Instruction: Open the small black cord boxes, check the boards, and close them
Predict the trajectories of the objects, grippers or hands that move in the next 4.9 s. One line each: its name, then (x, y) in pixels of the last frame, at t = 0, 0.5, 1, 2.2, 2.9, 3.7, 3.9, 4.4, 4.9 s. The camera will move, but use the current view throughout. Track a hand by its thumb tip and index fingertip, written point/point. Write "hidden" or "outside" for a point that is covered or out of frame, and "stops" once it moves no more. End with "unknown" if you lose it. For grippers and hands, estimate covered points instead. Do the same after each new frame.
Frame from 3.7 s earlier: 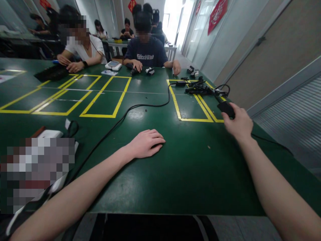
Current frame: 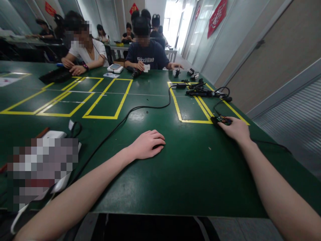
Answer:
small black cord box with circuit board: (222, 121) (170, 154) (170, 151) (164, 144) (163, 142) (162, 142) (162, 141) stops
black plastic box lid: hidden hidden (170, 138) (165, 132) stops
left hand: (163, 147)/(165, 146) (168, 155)/(166, 144) (167, 161)/(167, 143) (159, 146)/(163, 138) (153, 141)/(156, 136) (150, 143)/(153, 137) (150, 142)/(153, 135) (150, 141)/(153, 133) (150, 140)/(151, 135)
right hand: (218, 123)/(222, 120) (170, 158)/(163, 150) (171, 153)/(165, 148) (174, 143)/(175, 145) (173, 141)/(171, 141) (169, 149)/(167, 136) (170, 148)/(168, 136) (170, 145)/(168, 134) (175, 139)/(176, 139)

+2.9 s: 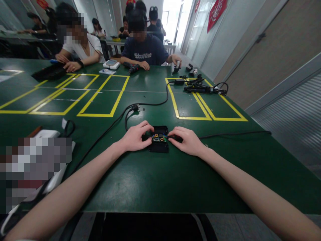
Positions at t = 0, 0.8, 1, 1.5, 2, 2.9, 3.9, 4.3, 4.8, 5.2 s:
left hand: (150, 139)/(153, 133) (146, 140)/(150, 135) (147, 140)/(150, 133) (147, 138)/(150, 131) (146, 137)/(148, 133) (145, 142)/(143, 143) (147, 138)/(147, 139) (147, 137)/(150, 137) (148, 137)/(153, 138) (149, 138)/(150, 141)
right hand: (170, 139)/(169, 139) (166, 146)/(164, 133) (166, 145)/(165, 133) (167, 143)/(165, 132) (172, 136)/(173, 137) (174, 142)/(174, 143) (174, 137)/(168, 136) (170, 143)/(168, 137) stops

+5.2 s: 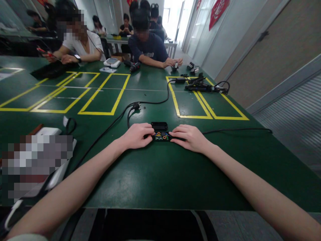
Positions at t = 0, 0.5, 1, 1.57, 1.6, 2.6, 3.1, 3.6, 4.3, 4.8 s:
black plastic box lid: (160, 126) (160, 126) (162, 127) (163, 134) (163, 134) (165, 135) (164, 136) (163, 134) stops
left hand: (150, 136)/(151, 140) (158, 142)/(156, 126) (157, 143)/(158, 133) (157, 143)/(160, 127) (156, 143)/(160, 127) (162, 139)/(160, 135) (163, 143)/(164, 135) (163, 136)/(165, 133) (164, 142)/(159, 136) (164, 141)/(160, 135)
right hand: (171, 140)/(169, 137) (169, 135)/(166, 124) (171, 132)/(167, 132) (173, 130)/(174, 127) (173, 130)/(174, 127) (166, 140)/(166, 135) (167, 141)/(165, 137) (169, 140)/(165, 141) (168, 142)/(167, 137) (167, 141)/(162, 132)

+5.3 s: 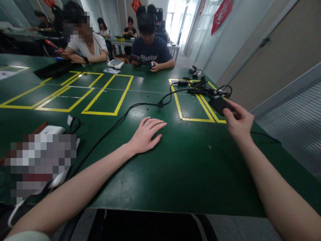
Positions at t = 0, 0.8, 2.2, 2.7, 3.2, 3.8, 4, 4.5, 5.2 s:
small black cord box with circuit board: (221, 105) (230, 117) (236, 120) (225, 119) (216, 118) (168, 151) (167, 147) (167, 144) (166, 142)
black plastic box lid: (221, 104) (231, 115) hidden hidden hidden hidden hidden (168, 129) (166, 126)
left hand: (160, 134)/(167, 125) (161, 139)/(165, 136) (161, 139)/(163, 140) (161, 140)/(163, 140) (161, 139)/(163, 140) (168, 158)/(165, 146) (167, 153)/(165, 143) (166, 152)/(168, 136) (157, 139)/(160, 135)
right hand: (223, 109)/(222, 102) (227, 121)/(232, 116) (232, 118)/(242, 119) unknown

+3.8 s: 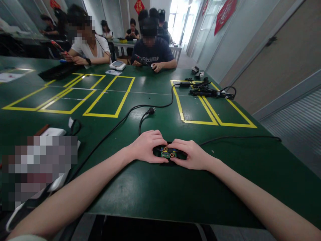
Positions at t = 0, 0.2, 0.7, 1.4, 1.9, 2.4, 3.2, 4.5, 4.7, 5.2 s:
small black cord box with circuit board: (169, 154) (169, 150) (168, 147) (167, 145) (165, 144) (165, 142) (165, 150) (163, 149) stops
left hand: (169, 162)/(166, 149) (168, 157)/(166, 146) (168, 155)/(169, 138) (158, 142)/(161, 138) (158, 143)/(162, 140) (157, 139)/(158, 137) (154, 147)/(154, 148) (150, 149)/(154, 143) (150, 147)/(151, 148) (151, 145)/(153, 147)
right hand: (171, 158)/(166, 151) (172, 153)/(166, 145) (172, 149)/(167, 139) (175, 148)/(167, 140) (172, 147)/(163, 141) (178, 142)/(176, 144) (178, 152)/(176, 152) (172, 156)/(172, 150) (172, 154)/(172, 149) (174, 151)/(173, 150)

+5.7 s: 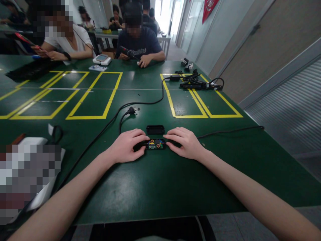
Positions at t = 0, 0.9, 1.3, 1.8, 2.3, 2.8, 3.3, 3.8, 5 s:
black plastic box lid: (155, 129) (156, 136) (157, 136) (157, 136) (157, 136) (158, 135) (157, 134) (158, 138) (158, 139)
left hand: (144, 146)/(150, 141) (150, 153)/(154, 141) (150, 152)/(153, 141) (149, 151)/(157, 131) (149, 152)/(155, 137) (149, 151)/(152, 143) (150, 151)/(153, 140) (149, 151)/(155, 134) (150, 152)/(156, 135)

